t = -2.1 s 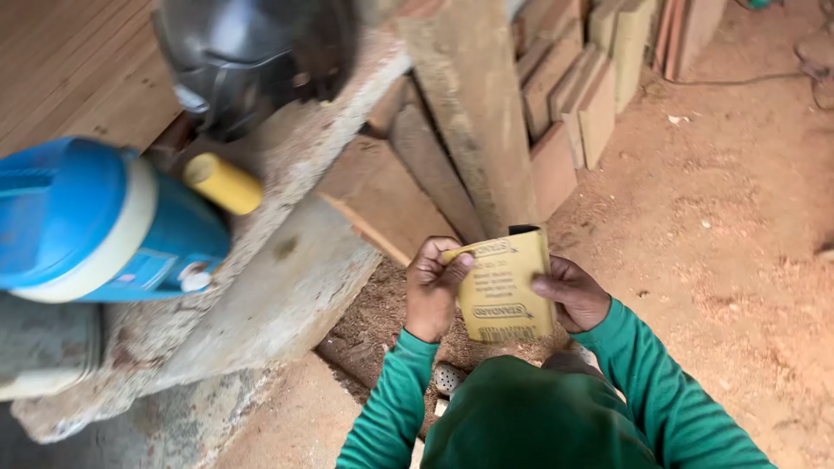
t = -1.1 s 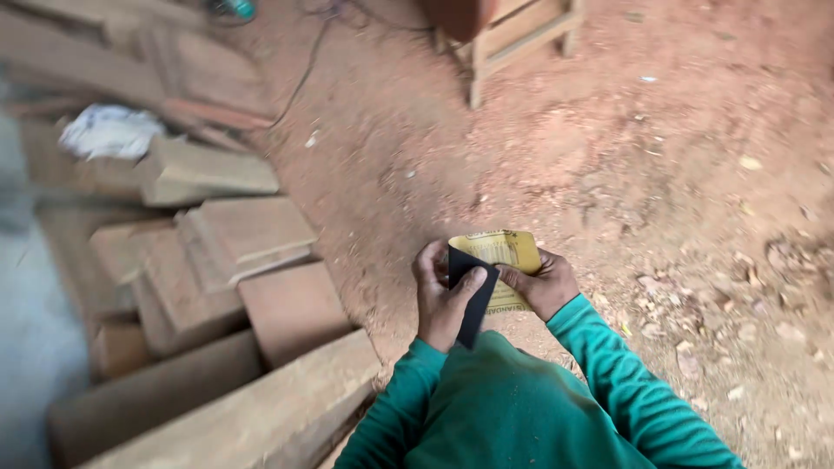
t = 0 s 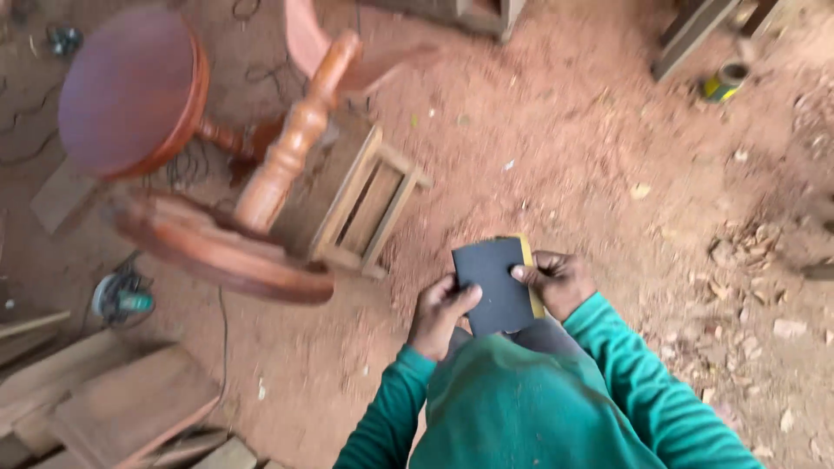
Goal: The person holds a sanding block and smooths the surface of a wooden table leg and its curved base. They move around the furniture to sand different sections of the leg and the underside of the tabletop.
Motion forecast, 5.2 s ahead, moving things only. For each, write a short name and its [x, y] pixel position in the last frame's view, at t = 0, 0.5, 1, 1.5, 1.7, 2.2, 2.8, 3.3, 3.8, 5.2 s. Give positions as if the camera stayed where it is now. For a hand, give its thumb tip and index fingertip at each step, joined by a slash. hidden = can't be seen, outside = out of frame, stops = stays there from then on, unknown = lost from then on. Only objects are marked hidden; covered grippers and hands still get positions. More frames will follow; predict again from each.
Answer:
black sandpaper with yellow backing: [496, 284] [522, 120] outside outside outside outside outside outside outside outside
left hand: [480, 290]/[477, 281] [520, 115]/[509, 107] outside outside outside outside outside outside outside outside
right hand: [512, 271]/[526, 285] [542, 113]/[554, 128] outside outside outside outside outside outside outside outside

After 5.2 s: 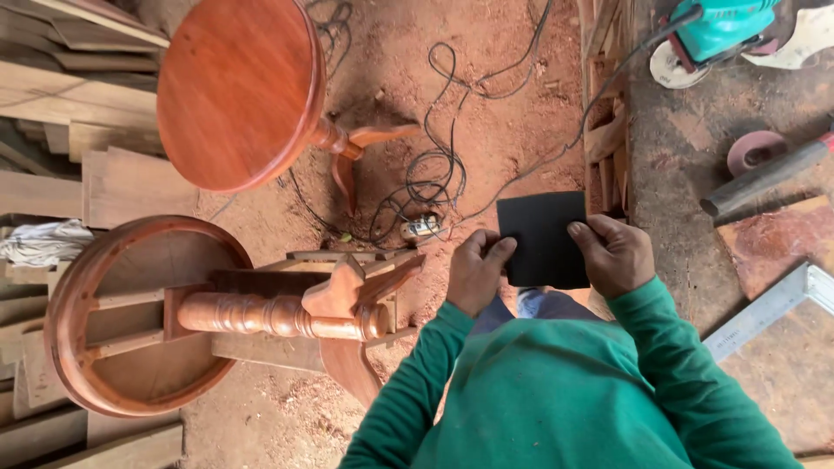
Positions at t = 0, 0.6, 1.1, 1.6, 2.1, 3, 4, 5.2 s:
black sandpaper with yellow backing: [543, 240] [547, 236] [566, 258] outside outside outside [779, 282] outside
metal try square: [769, 305] [769, 305] [769, 305] [769, 305] [732, 375] [657, 306] [595, 291] [710, 327]
left hand: [511, 239]/[507, 246] [514, 263]/[510, 264] [532, 234]/[534, 231] [768, 342]/[757, 337] [710, 395]/[715, 400] [659, 322]/[698, 291] [651, 318]/[659, 276] [777, 356]/[764, 327]
right hand: [579, 226]/[572, 232] [583, 226]/[578, 236] [680, 242]/[598, 234] outside outside outside [802, 309]/[808, 301] outside

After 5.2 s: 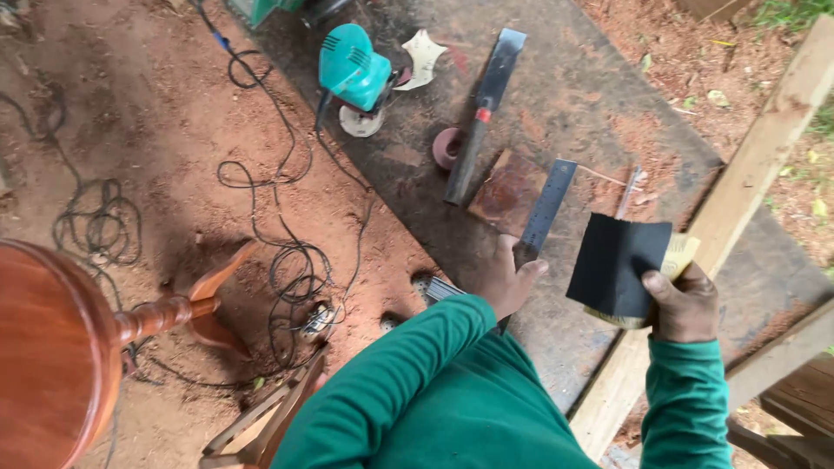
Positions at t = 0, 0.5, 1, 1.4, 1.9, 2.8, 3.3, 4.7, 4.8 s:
black sandpaper with yellow backing: [633, 274] [605, 249] [497, 254] [404, 288] [290, 413] [281, 434] [289, 425] [273, 449] [272, 447]
black sandpaper offcut: hidden [554, 236] [451, 148] stops
metal try square: [524, 254] [546, 201] stops
left hand: [539, 266]/[522, 248] [531, 232]/[520, 224] [479, 258]/[476, 257] [348, 362]/[302, 319] [282, 443]/[277, 445] [276, 448]/[283, 463] [278, 450]/[264, 446] outside outside
right hand: [649, 279]/[657, 253] [623, 239]/[616, 229] [509, 269]/[511, 241] [418, 281]/[408, 257] [323, 393]/[330, 388] [285, 398]/[300, 402] [295, 388]/[309, 396] [314, 434]/[329, 430] [313, 425]/[325, 426]

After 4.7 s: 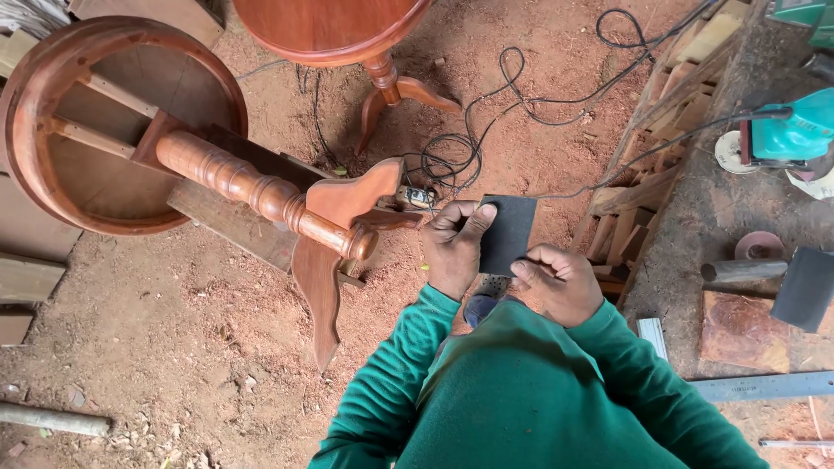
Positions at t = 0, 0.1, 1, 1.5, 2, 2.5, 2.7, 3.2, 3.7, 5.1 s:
black sandpaper with yellow backing: [506, 234] [507, 233] [515, 221] [365, 179] [335, 175] [299, 177] [304, 170] [295, 185] [311, 180] [300, 184]
left hand: [493, 209]/[490, 222] [492, 209]/[488, 221] [488, 284]/[431, 207] [382, 202]/[343, 173] [356, 179]/[329, 174] [315, 177]/[294, 178] [322, 166]/[297, 170] [306, 184]/[287, 186] [329, 182]/[307, 177] [317, 182]/[298, 180]
right hand: [516, 265]/[520, 277] [519, 260]/[523, 272] [525, 238]/[511, 230] [425, 173]/[417, 149] [407, 163]/[402, 158] [394, 155]/[392, 155] [385, 159]/[389, 160] [384, 159]/[389, 158] [384, 156]/[386, 159] [375, 163]/[358, 154]

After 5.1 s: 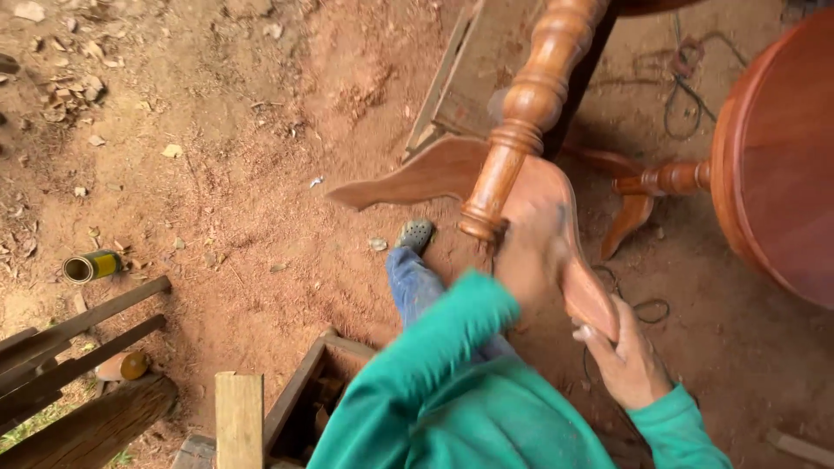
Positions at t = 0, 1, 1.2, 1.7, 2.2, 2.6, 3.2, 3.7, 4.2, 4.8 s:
black sandpaper with yellow backing: [555, 216] [571, 210] [551, 184] [572, 230] [601, 274] [621, 348] [602, 357] [589, 260] [556, 217] [558, 296]
left hand: [559, 246]/[561, 211] [573, 238]/[569, 198] [548, 200]/[546, 175] [544, 251]/[596, 228] [583, 305]/[614, 271] [587, 377]/[626, 354] [549, 353]/[574, 348] [570, 287]/[586, 275] [557, 229]/[562, 227] [519, 295]/[536, 284]
right hand: [588, 335]/[598, 295] [580, 348]/[588, 307] [577, 351]/[593, 311] [571, 345]/[593, 310] [554, 330]/[567, 314] [537, 338]/[541, 320] [523, 341]/[522, 335] [551, 359]/[550, 364] [561, 359]/[557, 392] [550, 366]/[553, 363]

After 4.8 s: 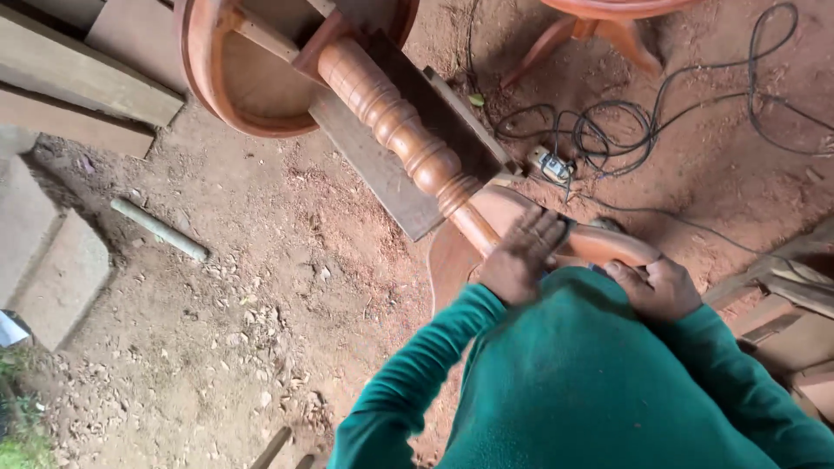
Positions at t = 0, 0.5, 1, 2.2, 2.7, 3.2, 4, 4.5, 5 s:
black sandpaper with yellow backing: [554, 229] [495, 193] [573, 203] [491, 209] [516, 209] [496, 228] [474, 236] [501, 280] [514, 269]
left hand: [530, 261]/[531, 241] [496, 211]/[503, 208] [552, 238]/[546, 197] [523, 228]/[502, 203] [546, 240]/[527, 214] [504, 240]/[482, 223] [480, 241]/[469, 230] [512, 301]/[499, 271] [522, 284]/[506, 261]
right hand: [615, 272]/[624, 263] [619, 265]/[619, 247] [664, 222]/[618, 230] [592, 185]/[561, 203] [599, 184]/[567, 195] [586, 216]/[564, 208] [580, 245]/[563, 227] [552, 255]/[529, 236] [569, 231]/[551, 217]

